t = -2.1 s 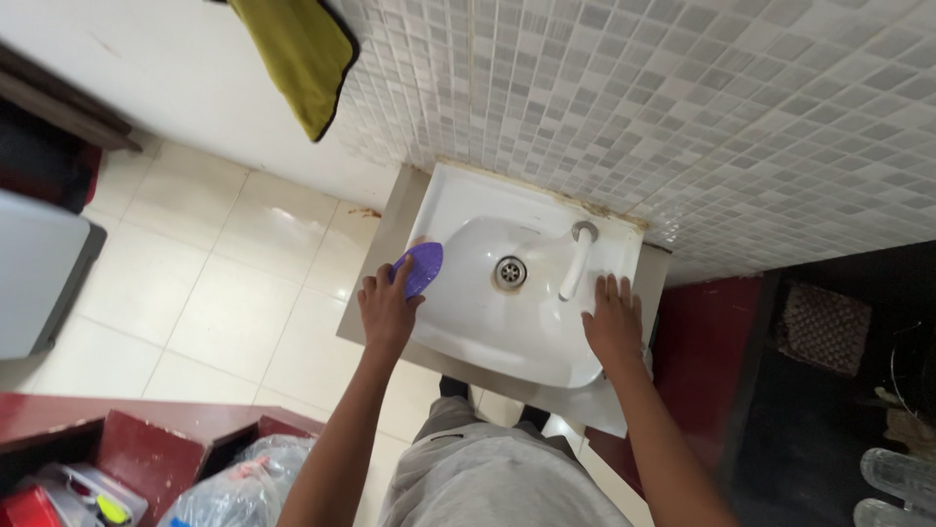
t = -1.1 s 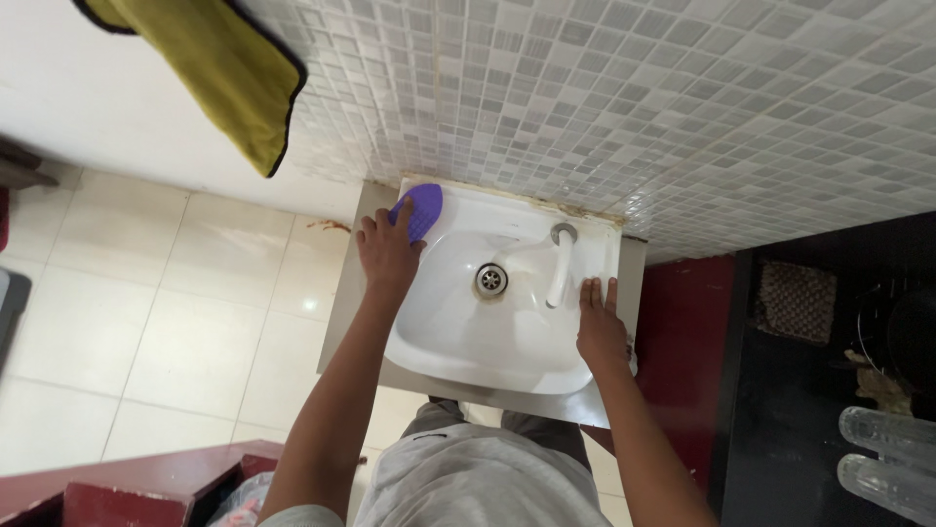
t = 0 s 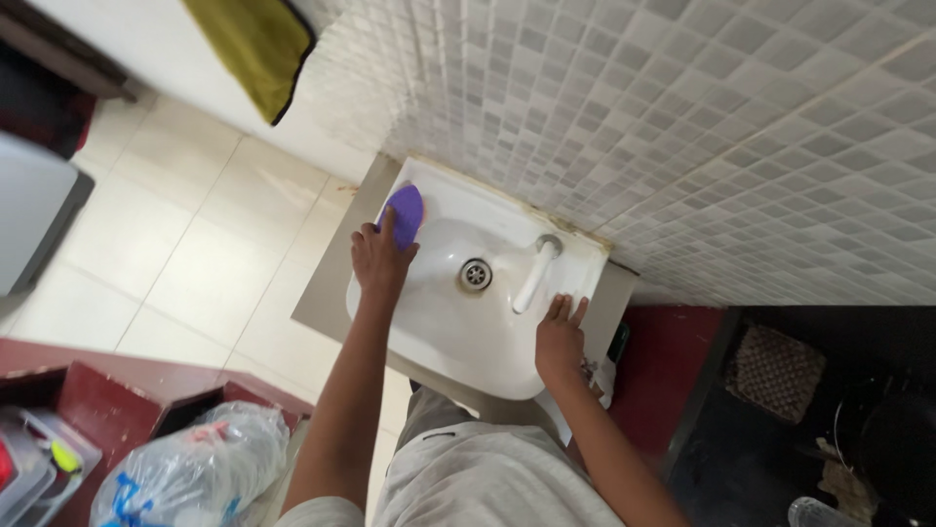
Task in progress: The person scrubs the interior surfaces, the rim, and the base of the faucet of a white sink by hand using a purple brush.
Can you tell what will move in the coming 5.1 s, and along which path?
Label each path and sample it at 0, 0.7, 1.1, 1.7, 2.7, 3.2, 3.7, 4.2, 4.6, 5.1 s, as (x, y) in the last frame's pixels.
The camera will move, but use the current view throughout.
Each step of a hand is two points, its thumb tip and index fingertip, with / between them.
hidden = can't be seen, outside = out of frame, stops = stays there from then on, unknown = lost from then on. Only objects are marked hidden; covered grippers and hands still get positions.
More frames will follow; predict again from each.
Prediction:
purple scrub brush: (402, 215) (436, 345) (400, 340) (480, 392) (470, 378) (341, 307) (425, 353) (363, 292) (458, 359) (363, 303)
left hand: (417, 251)/(391, 208) (450, 371)/(421, 336) (414, 367)/(387, 336) (481, 425)/(462, 380) (466, 411)/(458, 363) (360, 336)/(330, 302) (419, 386)/(414, 341) (370, 327)/(352, 284) (443, 388)/(451, 343) (368, 336)/(348, 293)
right hand: (565, 338)/(564, 294) (557, 336)/(564, 299) (539, 362)/(561, 307) (537, 358)/(559, 306) (536, 357)/(556, 306) (537, 357)/(556, 305) (531, 359)/(557, 308) (499, 378)/(541, 337) (501, 377)/(547, 341) (509, 395)/(545, 327)

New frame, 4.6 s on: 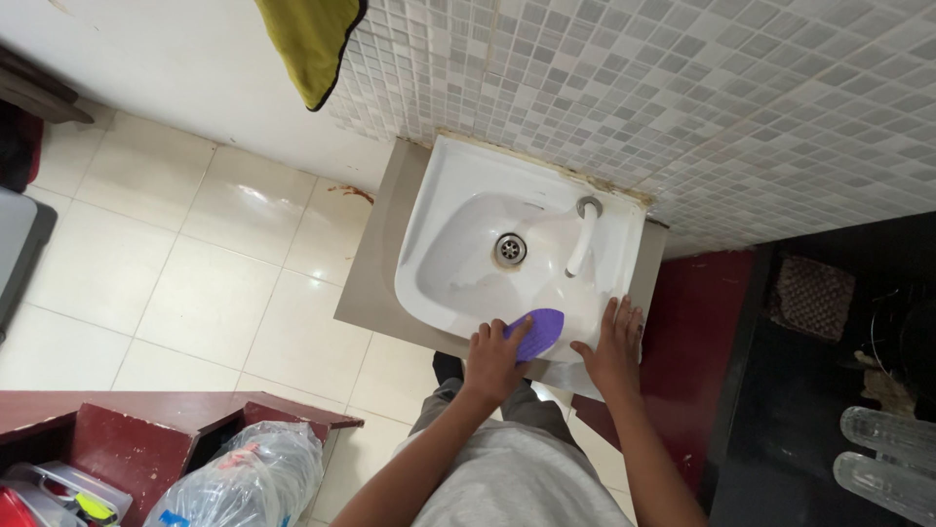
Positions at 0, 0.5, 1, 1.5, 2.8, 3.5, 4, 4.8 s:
purple scrub brush: (537, 332) (431, 293) (540, 339) (502, 331) (456, 310) (533, 340) (488, 331) (423, 313)
left hand: (526, 363)/(528, 317) (442, 325)/(415, 285) (543, 374)/(529, 329) (512, 360)/(488, 326) (472, 338)/(442, 306) (538, 372)/(519, 332) (501, 358)/(476, 326) (448, 335)/(405, 311)
right hand: (573, 344)/(616, 300) (590, 360)/(615, 286) (596, 358)/(615, 284) (599, 359)/(617, 285) (593, 356)/(616, 284) (601, 359)/(616, 286) stops

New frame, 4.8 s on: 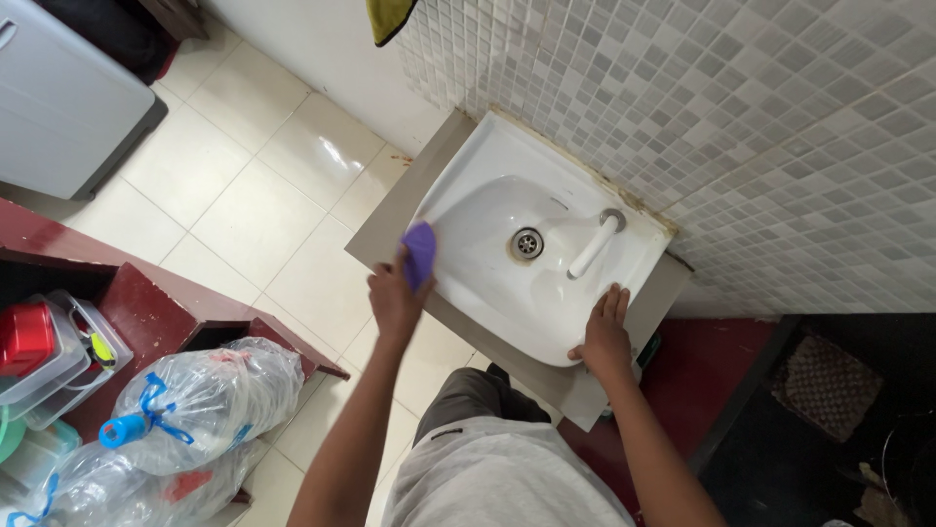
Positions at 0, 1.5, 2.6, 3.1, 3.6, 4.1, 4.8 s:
purple scrub brush: (417, 255) (459, 281) (455, 280) (460, 278) (538, 342) (423, 264) (424, 257)
left hand: (433, 283)/(402, 247) (462, 312)/(445, 272) (461, 311)/(444, 271) (466, 310)/(448, 270) (528, 371)/(527, 324) (435, 296)/(413, 256) (435, 288)/(409, 250)

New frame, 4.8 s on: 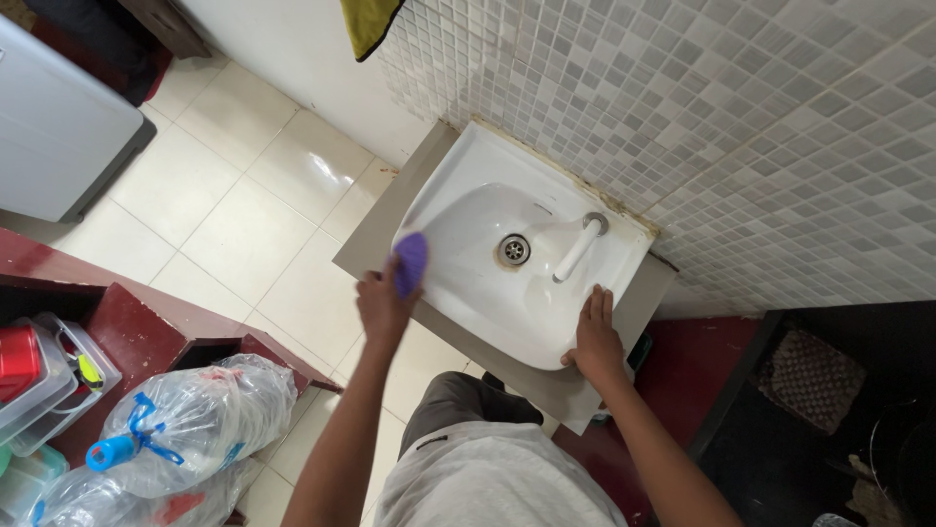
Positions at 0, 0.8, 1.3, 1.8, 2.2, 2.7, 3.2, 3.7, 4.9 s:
purple scrub brush: (409, 263) (424, 264) (519, 331) (426, 271) (511, 327) (462, 289) (434, 279) (531, 342) (465, 284)
left hand: (421, 294)/(395, 257) (435, 294)/(411, 257) (516, 367)/(510, 318) (436, 301)/(412, 265) (507, 358)/(501, 312) (468, 319)/(450, 280) (443, 307)/(423, 268) (518, 374)/(518, 325) (466, 317)/(451, 273)

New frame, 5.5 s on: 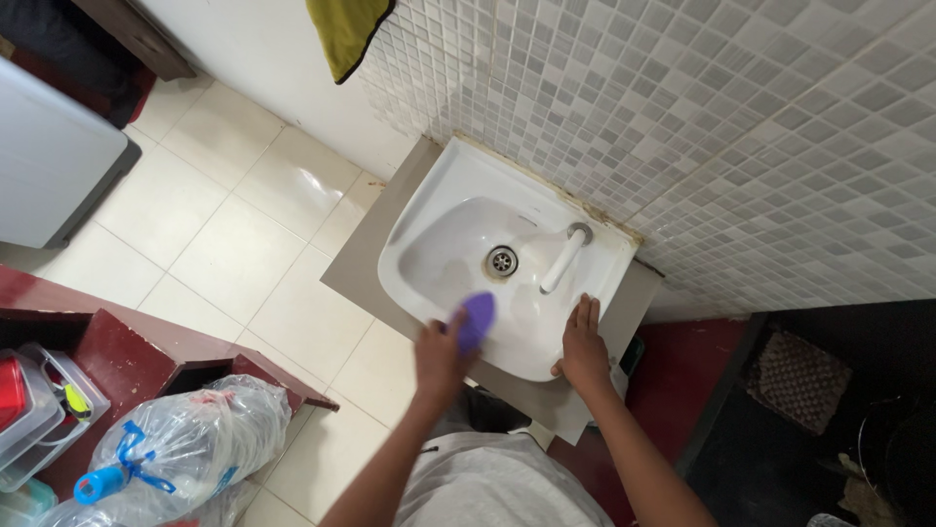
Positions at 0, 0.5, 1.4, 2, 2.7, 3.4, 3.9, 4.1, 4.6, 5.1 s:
purple scrub brush: (474, 322) (417, 287) (378, 252) (449, 302) (418, 279) (385, 265) (501, 346) (459, 317) (458, 314) (383, 269)
left hand: (477, 353)/(463, 310) (428, 315)/(405, 277) (390, 282)/(365, 243) (450, 335)/(440, 287) (423, 311)/(404, 271) (396, 294)/(371, 256) (495, 381)/(492, 332) (456, 345)/(448, 302) (460, 342)/(448, 301) (396, 299)/(370, 264)
right hand: (559, 374)/(579, 304) (558, 373)/(578, 304) (544, 369)/(568, 290) (535, 385)/(568, 294) stops

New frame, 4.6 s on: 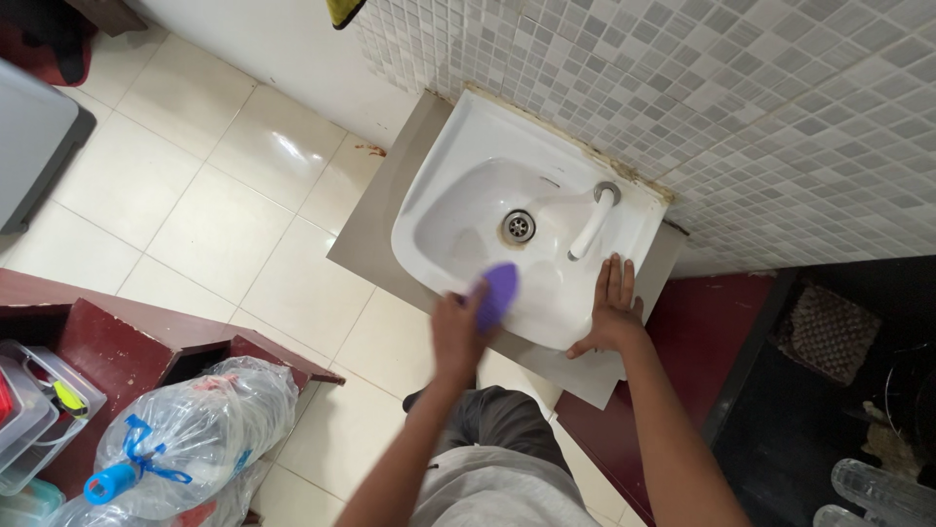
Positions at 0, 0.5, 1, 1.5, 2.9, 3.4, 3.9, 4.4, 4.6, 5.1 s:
purple scrub brush: (496, 294) (409, 250) (540, 334) (399, 235) (525, 315) (406, 249) (539, 327) (420, 255) (509, 309) (395, 240)
left hand: (499, 324)/(485, 282) (425, 281)/(395, 245) (532, 366)/(525, 317) (415, 266)/(384, 226) (525, 352)/(514, 303) (425, 274)/(388, 240) (540, 361)/(530, 312) (438, 283)/(405, 249) (507, 342)/(495, 299) (415, 267)/(377, 232)

